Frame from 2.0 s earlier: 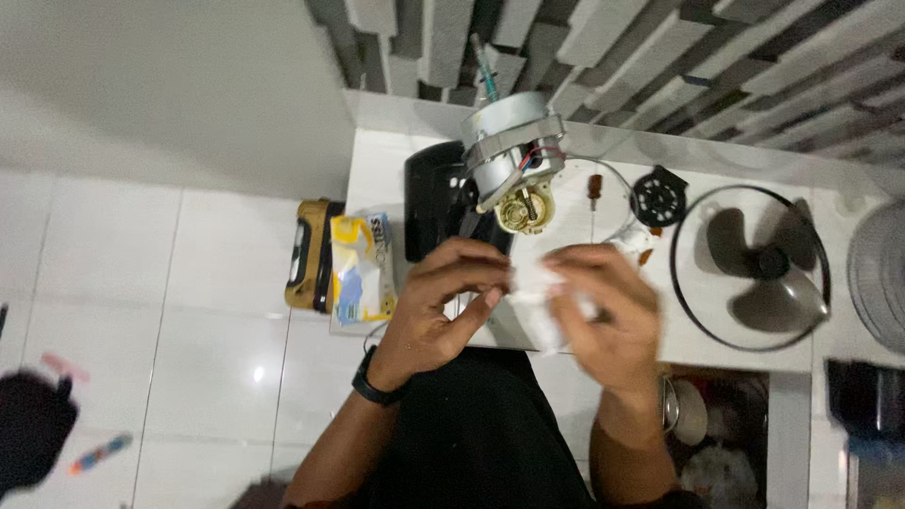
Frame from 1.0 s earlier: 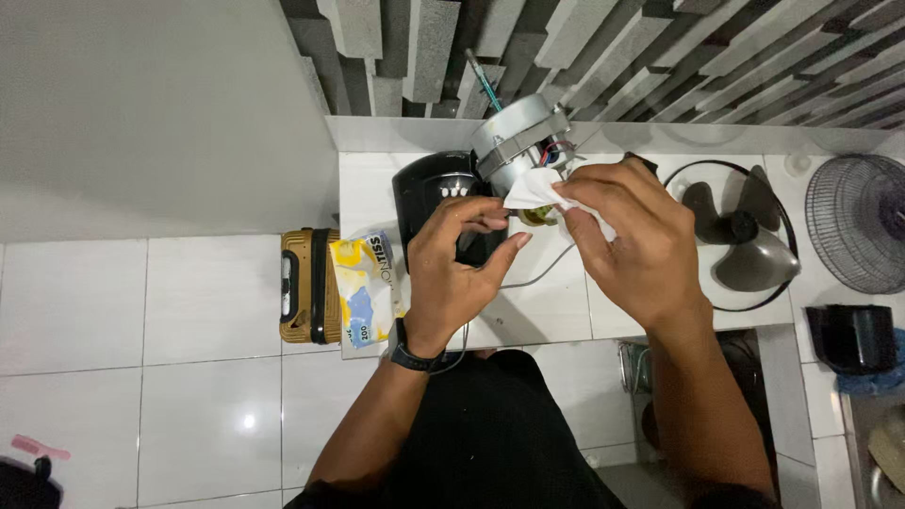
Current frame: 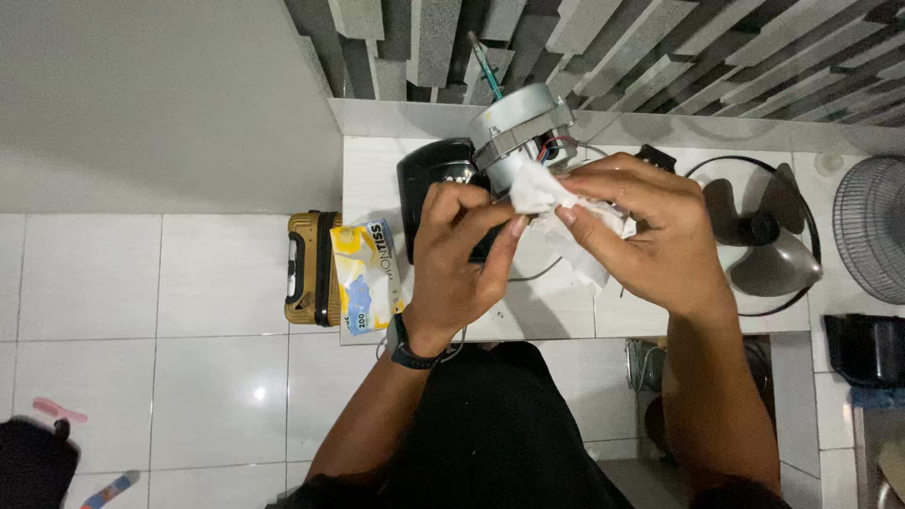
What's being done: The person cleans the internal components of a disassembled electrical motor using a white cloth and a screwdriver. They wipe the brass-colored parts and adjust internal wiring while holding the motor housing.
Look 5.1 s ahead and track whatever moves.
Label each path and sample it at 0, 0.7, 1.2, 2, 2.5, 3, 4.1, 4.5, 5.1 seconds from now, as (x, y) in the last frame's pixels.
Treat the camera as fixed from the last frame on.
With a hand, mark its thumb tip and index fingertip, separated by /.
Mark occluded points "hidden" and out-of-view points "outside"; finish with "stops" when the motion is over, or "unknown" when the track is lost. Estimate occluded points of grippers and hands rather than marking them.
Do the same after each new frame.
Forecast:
white tissue: (563, 215) (607, 200) (595, 208) (577, 204) (576, 207) (606, 205) (586, 158) (577, 150) (581, 159)
left hand: (524, 223)/(519, 211) (528, 215)/(542, 192) (512, 214)/(522, 183) (516, 214)/(530, 187) (515, 214)/(530, 184) (527, 219)/(535, 181) (521, 222)/(476, 135) stops
right hand: (563, 210)/(558, 181) (589, 202)/(602, 187) (557, 216)/(548, 187) (538, 209)/(538, 185) (541, 213)/(542, 192) (571, 204)/(557, 176) (550, 223)/(550, 81) (536, 222)/(548, 91) (545, 225)/(552, 89)

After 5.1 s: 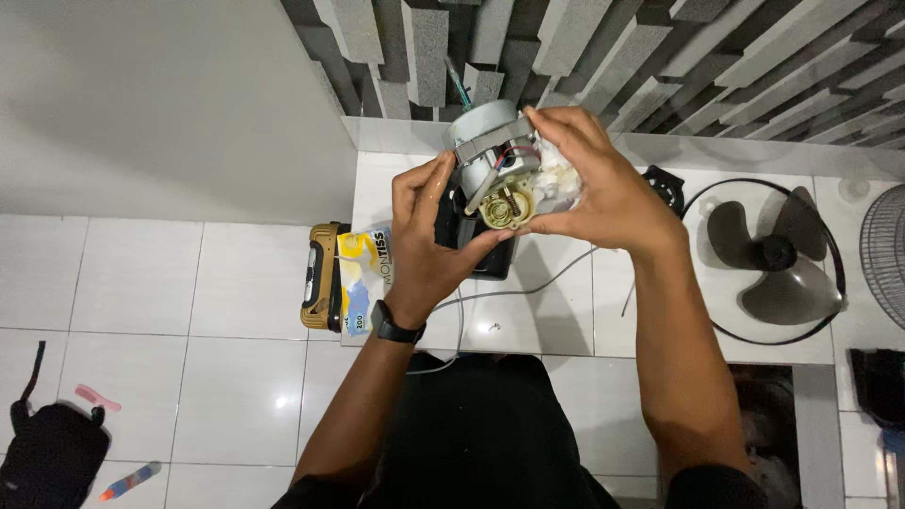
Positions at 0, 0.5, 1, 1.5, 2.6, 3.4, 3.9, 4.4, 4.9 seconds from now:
white tissue: (557, 178) (567, 185) (512, 294) (444, 285) (463, 301) (503, 285) (540, 243) stops
left hand: (509, 235)/(449, 153) (499, 248)/(447, 160) (495, 313)/(495, 278) (430, 291)/(438, 261) (436, 299)/(442, 273) (496, 286)/(503, 269) (489, 294)/(478, 274) (500, 260)/(475, 243) (500, 243)/(467, 224)
right hand: (521, 240)/(524, 113) (545, 239)/(558, 120) (515, 302)/(508, 282) (457, 282)/(447, 266) (453, 292)/(449, 270) (523, 287)/(523, 275) (561, 258)/(554, 240) (575, 195)/(569, 186) (533, 223)/(523, 211)

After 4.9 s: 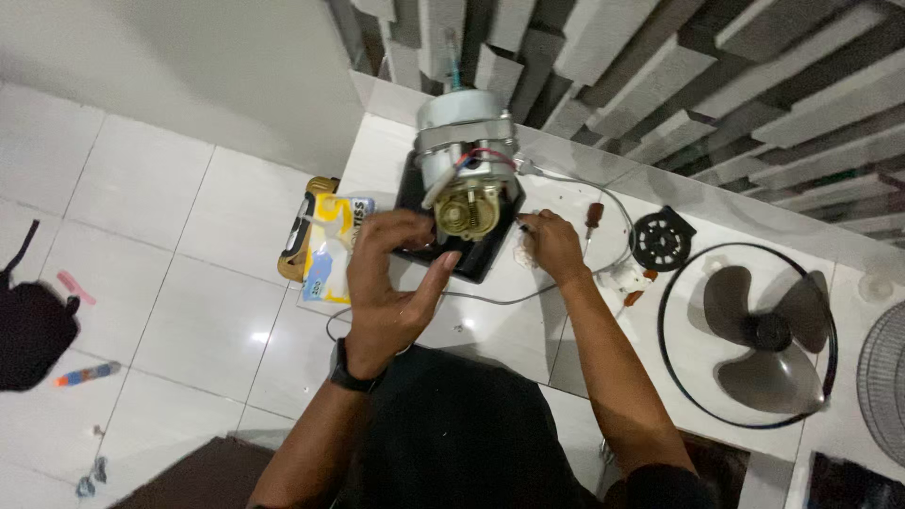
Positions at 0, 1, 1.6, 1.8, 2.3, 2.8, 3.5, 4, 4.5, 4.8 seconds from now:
small black gear pin: (525, 226) (434, 211) (432, 223) (429, 220) (434, 220) (434, 220) (435, 220) (441, 222) stops
left hand: (455, 254)/(421, 227) (461, 251)/(409, 159) (466, 246)/(442, 192) (466, 248)/(447, 209) (463, 250)/(447, 211) (463, 250)/(447, 216) stops
right hand: (527, 235)/(519, 221) (452, 223)/(460, 208) (448, 234)/(453, 217) (448, 235)/(453, 217) (452, 237)/(463, 221) (448, 241)/(450, 218) (450, 235)/(456, 208) (454, 238)/(462, 217) (457, 236)/(468, 217) (457, 232)/(471, 213)

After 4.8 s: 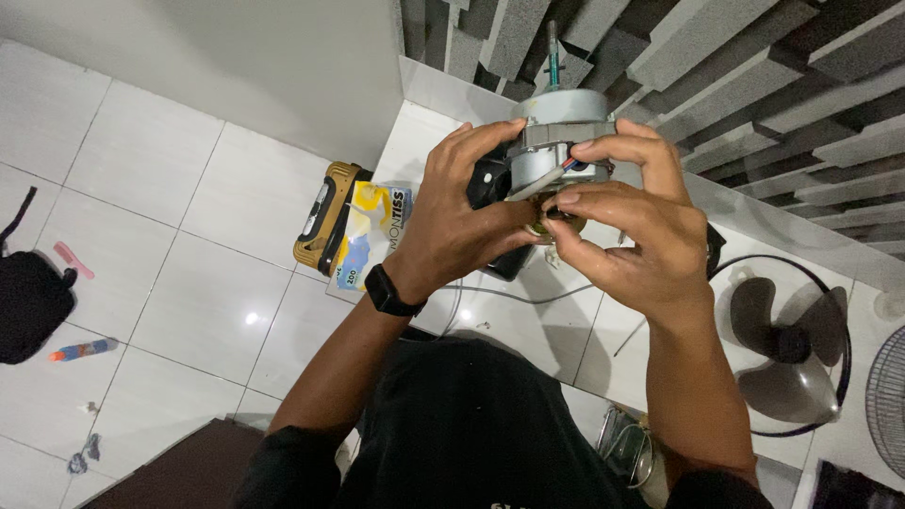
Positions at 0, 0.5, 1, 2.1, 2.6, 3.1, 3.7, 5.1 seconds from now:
right hand: (543, 224)/(571, 204) (542, 226)/(569, 207) (541, 226)/(573, 206) (539, 228)/(566, 214) (537, 227)/(567, 211) (538, 229)/(569, 214) (534, 231)/(550, 217) (544, 222)/(566, 204)

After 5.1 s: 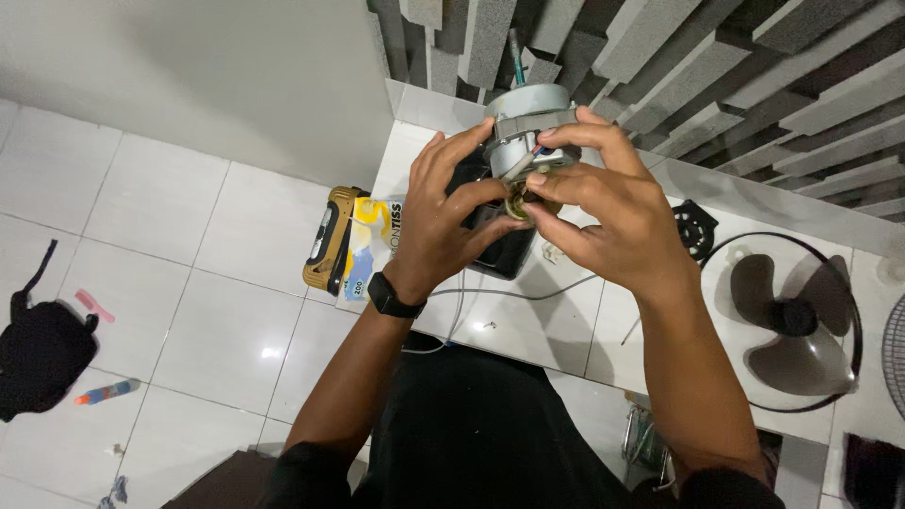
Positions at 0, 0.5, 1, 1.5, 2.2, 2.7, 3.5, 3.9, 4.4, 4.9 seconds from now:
fan body with exposed silver motor: (532, 133) (527, 132) (523, 138) (546, 115) (546, 115) (546, 115) (546, 115) (546, 115) (546, 115) (530, 124)
small black gear pin: (529, 195) (530, 195) (553, 193) (598, 234) (619, 234) (631, 234) stops
grey power cord with plug: (568, 287) (568, 287) (568, 287) (568, 287) (568, 287) (713, 183) outside outside (658, 178) (658, 178)
left hand: (524, 227)/(506, 191) (521, 224)/(487, 174) (524, 233)/(497, 175) (489, 290)/(479, 273) (631, 287)/(630, 268) (693, 229)/(691, 209) (667, 174)/(663, 151) (660, 167)/(657, 148) (576, 247)/(573, 243) (475, 200)/(490, 176)
right hand: (523, 210)/(539, 190) (520, 214)/(530, 191) (551, 204)/(560, 185) (596, 242)/(605, 225) (627, 219)/(628, 196) (635, 162)/(640, 153) outside outside outside (555, 203)/(542, 183)

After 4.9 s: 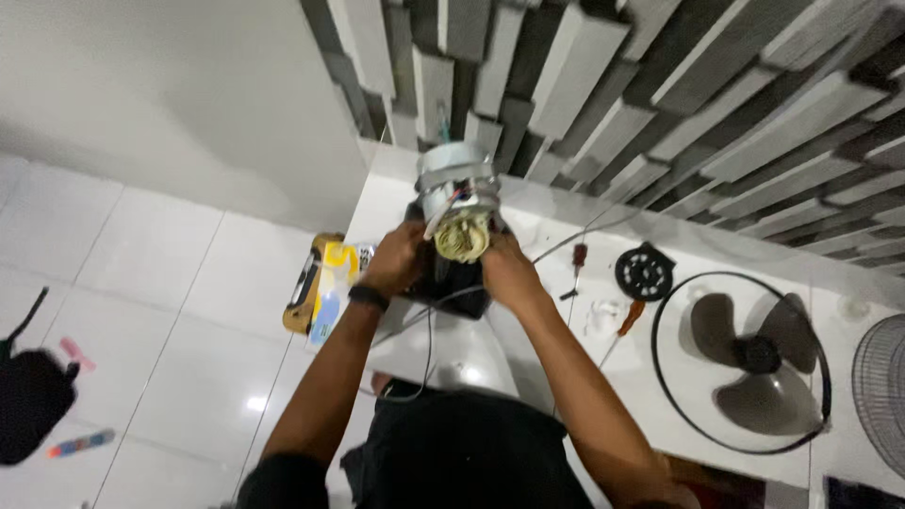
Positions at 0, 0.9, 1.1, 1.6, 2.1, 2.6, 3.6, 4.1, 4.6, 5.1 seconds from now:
fan body with exposed silver motor: (458, 188) (478, 187) (476, 186) (475, 187) (473, 191) (474, 192) (478, 189) (472, 193) (377, 176) (372, 175)
left hand: (417, 254)/(429, 232) (421, 259)/(436, 234) (422, 259)/(436, 232) (422, 262)/(437, 231) (423, 260)/(438, 237) (426, 260)/(440, 232) (419, 263)/(439, 228) (407, 243)/(413, 214) (355, 239)/(348, 224) (361, 237)/(359, 228)
right hand: (489, 258)/(477, 239) (471, 258)/(464, 229) (472, 255)/(463, 228) (468, 254)/(460, 231) (469, 255)/(460, 233) (466, 260)/(457, 237) (470, 262)/(461, 246) (478, 266)/(474, 246) (376, 253)/(363, 221) (377, 244)/(371, 224)

